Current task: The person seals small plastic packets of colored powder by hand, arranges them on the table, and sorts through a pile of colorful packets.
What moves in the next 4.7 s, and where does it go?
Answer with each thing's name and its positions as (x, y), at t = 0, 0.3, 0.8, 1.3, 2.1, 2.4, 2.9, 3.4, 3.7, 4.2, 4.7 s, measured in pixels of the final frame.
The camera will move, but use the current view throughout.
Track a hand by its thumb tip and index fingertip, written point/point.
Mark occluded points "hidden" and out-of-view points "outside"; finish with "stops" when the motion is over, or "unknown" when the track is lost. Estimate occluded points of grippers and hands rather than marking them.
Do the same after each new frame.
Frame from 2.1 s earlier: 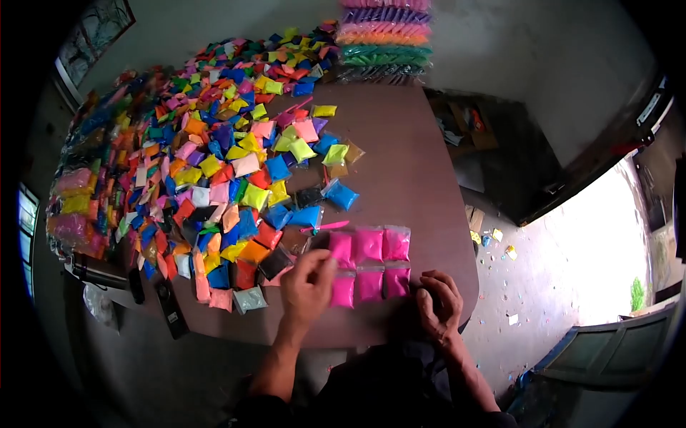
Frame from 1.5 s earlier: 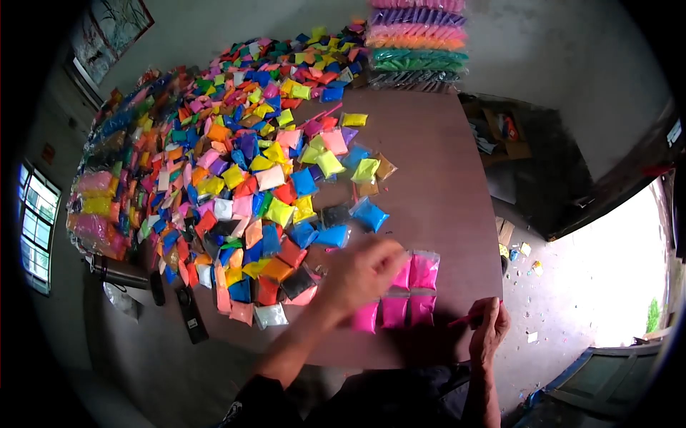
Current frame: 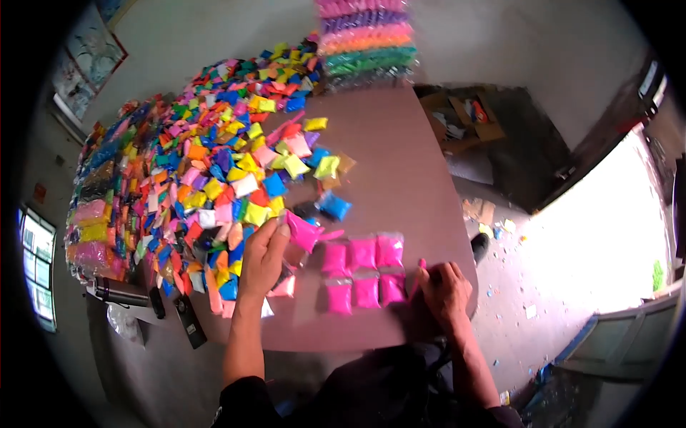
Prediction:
pink powder packet: (303, 232) (418, 310) (457, 322) (469, 324) (494, 311) (491, 307) (493, 304) (492, 304) (490, 310) (489, 313) (478, 313)
left hand: (286, 229)/(290, 227) (407, 309)/(404, 311) (452, 317)/(450, 311) (474, 325)/(467, 326) (502, 315)/(484, 317) (498, 309)/(483, 312) (493, 312)/(474, 317) (495, 313)/(477, 317) (496, 312)/(485, 316) (498, 311)/(488, 315) (486, 307)/(474, 313)
right hand: (422, 271)/(435, 274) (440, 298)/(436, 289) (462, 323)/(458, 317) (482, 315)/(474, 318) (505, 310)/(496, 305) (499, 306)/(485, 309) (501, 304)/(488, 309) (499, 304)/(486, 310) (498, 307)/(488, 306) (497, 308)/(488, 308) (491, 305)/(482, 302)

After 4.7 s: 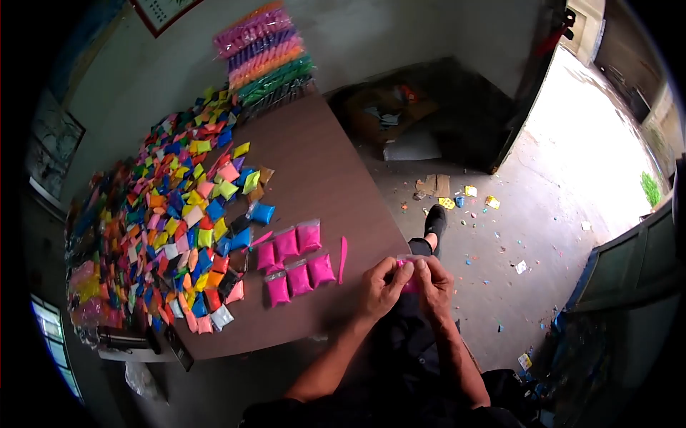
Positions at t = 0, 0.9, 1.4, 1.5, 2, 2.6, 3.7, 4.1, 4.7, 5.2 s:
pink powder packet: (406, 273) (390, 261) (392, 252) (389, 253) (396, 249) (393, 251) (386, 263) (389, 266) (397, 277) (389, 296)
left hand: (408, 264)/(401, 274) (387, 257)/(382, 267) (390, 258)/(384, 267) (386, 258)/(381, 265) (392, 258)/(387, 260) (390, 258)/(387, 260) (383, 255)/(382, 260) (381, 253)/(380, 257) (397, 272)/(391, 277) (390, 301)/(387, 301)
right hand: (418, 262)/(409, 261) (402, 253)/(396, 257) (405, 251)/(395, 251) (401, 252)/(393, 252) (409, 248)/(399, 248) (404, 251)/(396, 248) (396, 255)/(389, 253) (395, 257)/(391, 257) (408, 271)/(403, 268) (400, 292)/(393, 291)

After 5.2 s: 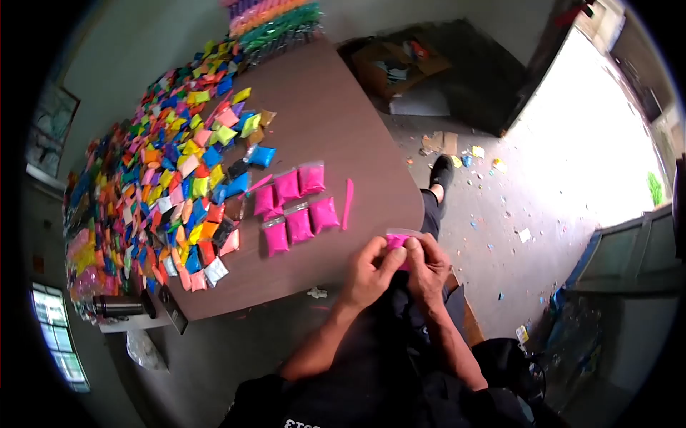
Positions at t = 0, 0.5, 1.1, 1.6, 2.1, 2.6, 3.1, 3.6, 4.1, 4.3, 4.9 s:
pink powder packet: (399, 244) (397, 249) (384, 226) (377, 204) (375, 205) (372, 213) (370, 221) (372, 220) (371, 215) (376, 207) (373, 207)
left hand: (401, 249)/(396, 250) (396, 259)/(394, 253) (380, 243)/(381, 238) (375, 223)/(369, 224) (371, 222)/(369, 224) (368, 220)/(369, 222) (365, 218)/(366, 228) (366, 221)/(364, 230) stops
right hand: (411, 240)/(404, 239) (406, 247)/(398, 243) (392, 221)/(387, 230) (381, 198)/(378, 207) (384, 199)/(381, 211) (380, 202)/(385, 220) (378, 206)/(380, 218) (379, 206)/(383, 222) (380, 205)/(379, 218) (387, 202)/(384, 215) (382, 203)/(375, 205)

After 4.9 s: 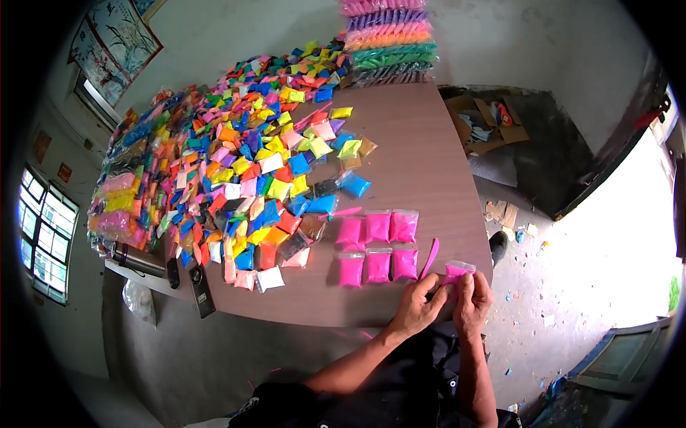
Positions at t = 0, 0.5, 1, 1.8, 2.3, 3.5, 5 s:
pink powder packet: (458, 275) (453, 282) (449, 287) (446, 287) (446, 292) (481, 311) (476, 305)
left hand: (452, 287)/(442, 293) (448, 283)/(441, 291) (446, 281)/(437, 291) (447, 282)/(435, 294) (441, 279)/(444, 281) (479, 314)/(471, 319) (472, 312)/(470, 309)
right hand: (467, 274)/(458, 272) (466, 278)/(458, 280) (460, 279)/(458, 291) (459, 281)/(455, 278) (459, 284)/(459, 278) (491, 314)/(486, 304) (479, 314)/(478, 300)

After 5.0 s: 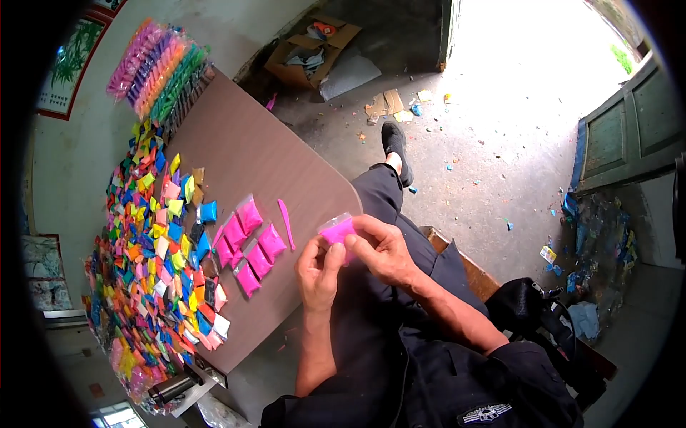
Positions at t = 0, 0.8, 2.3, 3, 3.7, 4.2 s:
pink powder packet: (339, 233) (337, 241) (340, 249) (333, 238) (333, 232) (334, 229)

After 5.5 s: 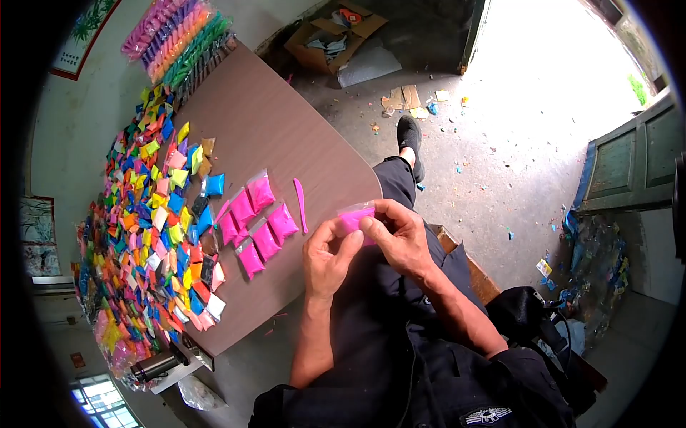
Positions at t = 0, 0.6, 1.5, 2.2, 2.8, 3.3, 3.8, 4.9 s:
pink powder packet: (357, 223) (358, 228) (356, 230) (352, 198) (357, 198) stops
pink plastic sculpting tool: (301, 205) (301, 205) (301, 205) (299, 196) (317, 192) (319, 192) (324, 194) hidden
left hand: (355, 231)/(355, 222) (352, 227)/(354, 223) (344, 229)/(342, 219) (304, 209)/(297, 204) (312, 201)/(311, 194) (317, 201)/(316, 194) (319, 204)/(315, 206) (347, 197)/(345, 197)
right hand: (364, 223)/(362, 211) (363, 224)/(363, 213) (363, 222)/(362, 213) (366, 218)/(365, 199) (369, 229)/(365, 203) (378, 219)/(365, 204) stops

